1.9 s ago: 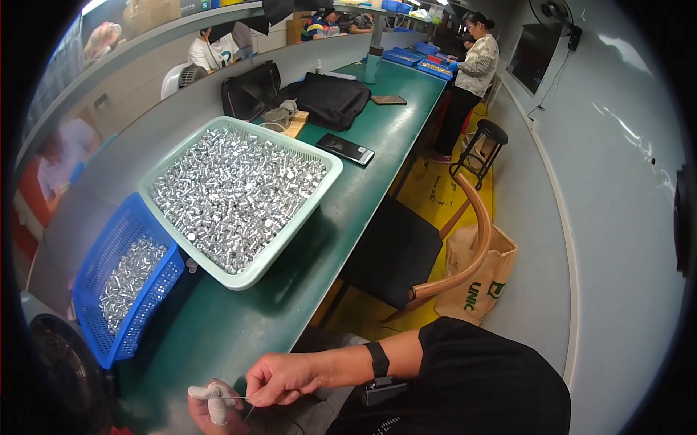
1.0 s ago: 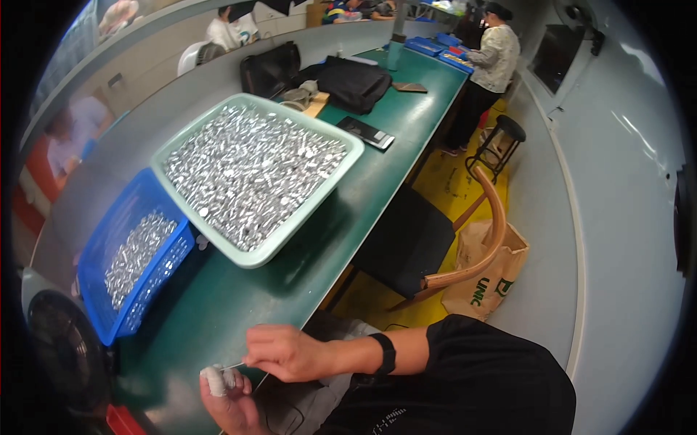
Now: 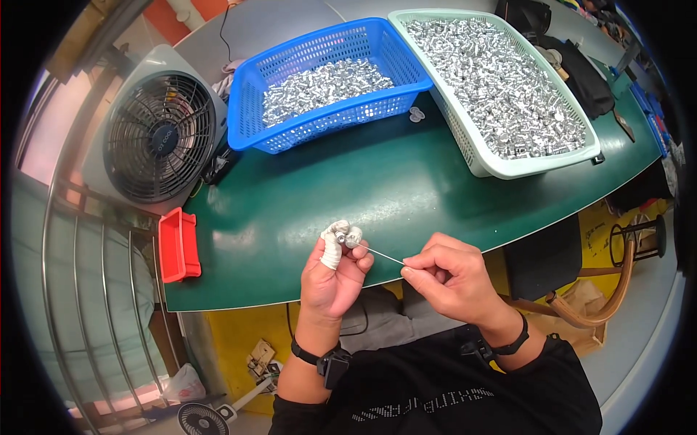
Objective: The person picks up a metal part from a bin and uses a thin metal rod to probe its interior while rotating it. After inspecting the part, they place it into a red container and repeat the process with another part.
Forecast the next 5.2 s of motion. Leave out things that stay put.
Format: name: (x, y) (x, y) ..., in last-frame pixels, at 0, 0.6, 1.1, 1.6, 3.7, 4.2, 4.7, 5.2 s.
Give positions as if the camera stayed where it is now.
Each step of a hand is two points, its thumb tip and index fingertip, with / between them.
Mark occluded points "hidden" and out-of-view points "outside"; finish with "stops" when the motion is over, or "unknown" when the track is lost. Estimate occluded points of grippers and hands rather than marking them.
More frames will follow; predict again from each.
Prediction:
thin metal rod: (382, 254) (374, 257) (379, 253) (384, 249) (399, 219) (398, 223) (397, 226) (396, 229)
small silver metal part: (340, 236) (331, 245) (340, 238) (352, 238) (331, 227) (330, 225) (332, 226) hidden
left hand: (328, 240)/(342, 226) (326, 250)/(329, 234) (340, 239)/(344, 225) (348, 239)/(347, 222) (334, 237)/(328, 217) (328, 236)/(326, 218) (329, 236)/(327, 218) (296, 124)/(285, 111)
right hand: (410, 274)/(409, 268) (401, 268)/(403, 267) (402, 269)/(399, 268) (406, 265)/(402, 265) (423, 241)/(424, 234) unknown

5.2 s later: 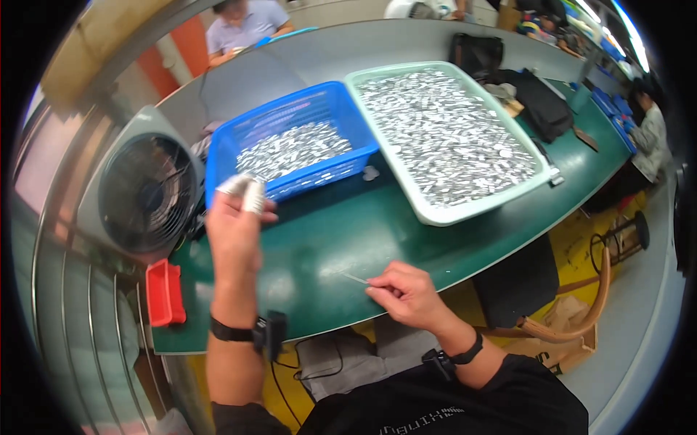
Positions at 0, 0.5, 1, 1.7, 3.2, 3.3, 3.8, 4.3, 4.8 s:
thin metal rod: (354, 278) (341, 280) (342, 295) (336, 285) (325, 292) (328, 294) (331, 293) (342, 290) (343, 290)
small silver metal part: hidden hidden hidden (297, 272) (313, 282) (312, 280) (316, 278) (324, 280) (308, 276)
left hand: (261, 192)/(253, 180) (418, 154)/(420, 139) (423, 165)/(426, 151) (292, 281)/(296, 271) (306, 281)/(314, 283) (303, 283)/(312, 282) (306, 283)/(316, 281) (318, 286)/(321, 271) (294, 278)/(310, 276)
right hand: (374, 291)/(374, 286) (370, 296)/(368, 288) (370, 298)/(370, 293) (370, 304)/(364, 297) (348, 303)/(346, 302) (344, 306)/(343, 304) (352, 309)/(351, 306) (363, 306)/(357, 303) (368, 309)/(366, 304)

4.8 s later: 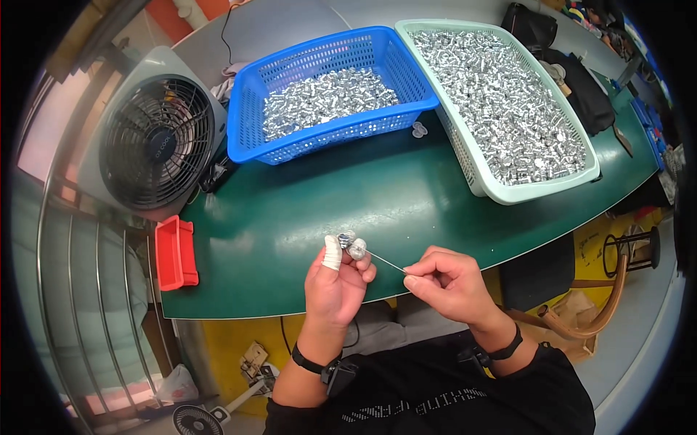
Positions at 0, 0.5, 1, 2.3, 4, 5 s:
thin metal rod: (384, 260) (387, 259) (390, 261) (394, 277) (368, 235) (367, 232)
small silver metal part: (344, 240) (350, 240) (364, 248) (376, 266) (391, 255) (391, 259)
left hand: (328, 241)/(347, 240) (330, 239)/(357, 240) (351, 247)/(369, 245) (367, 258)/(376, 257) (385, 267)/(386, 256) (387, 275)/(391, 276)
right hand: (410, 284)/(408, 278) (410, 281)/(407, 277) (410, 278)/(409, 274) (418, 297)/(415, 289) (402, 255)/(402, 252) (401, 256)/(402, 251)

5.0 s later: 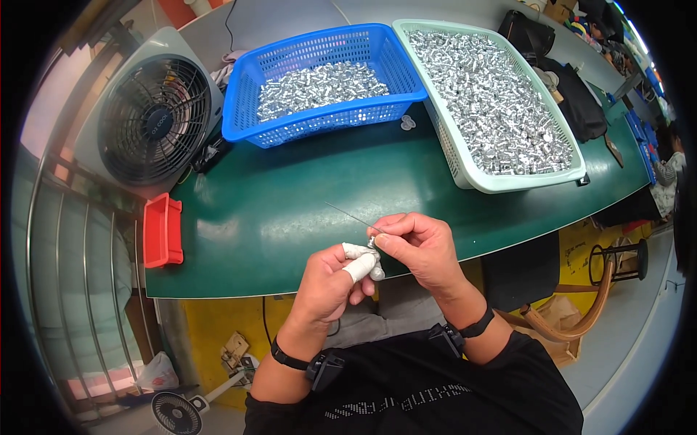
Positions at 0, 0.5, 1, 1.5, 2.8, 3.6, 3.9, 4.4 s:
thin metal rod: (350, 215) (345, 245) (357, 210) hidden (370, 214) (362, 195) (377, 197) (370, 209)
small silver metal part: (372, 244) (367, 255) (375, 238) (403, 223) (322, 220) (314, 220) (316, 221) hidden
left hand: (368, 259)/(372, 261) (351, 257)/(354, 260) (347, 265)/(350, 267) (247, 361)/(246, 354) (315, 229)/(322, 209) (306, 229)/(307, 211) (305, 230)/(312, 211) unknown
right hand: (383, 241)/(383, 235) (380, 256)/(379, 253) (384, 237)/(384, 232) (410, 221)/(409, 218) (403, 224)/(400, 215) (400, 204)/(397, 195) (410, 217)/(401, 208) (403, 215)/(399, 208)

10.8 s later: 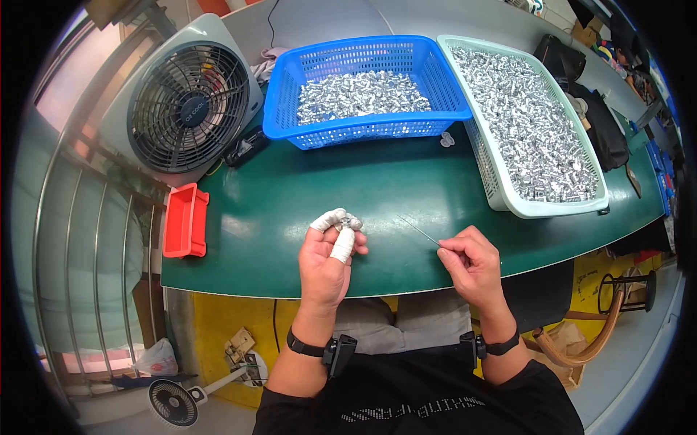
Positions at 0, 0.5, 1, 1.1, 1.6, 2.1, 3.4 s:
thin metal rod: (419, 231) (419, 231) (420, 232) (420, 232) (419, 233) (429, 218) (436, 222)
left hand: (348, 236)/(343, 213) (348, 234)/(341, 215) (349, 234)/(346, 216) (349, 235)/(346, 217) (348, 234)/(343, 215) (340, 111)/(336, 99) (475, 132)/(477, 125)

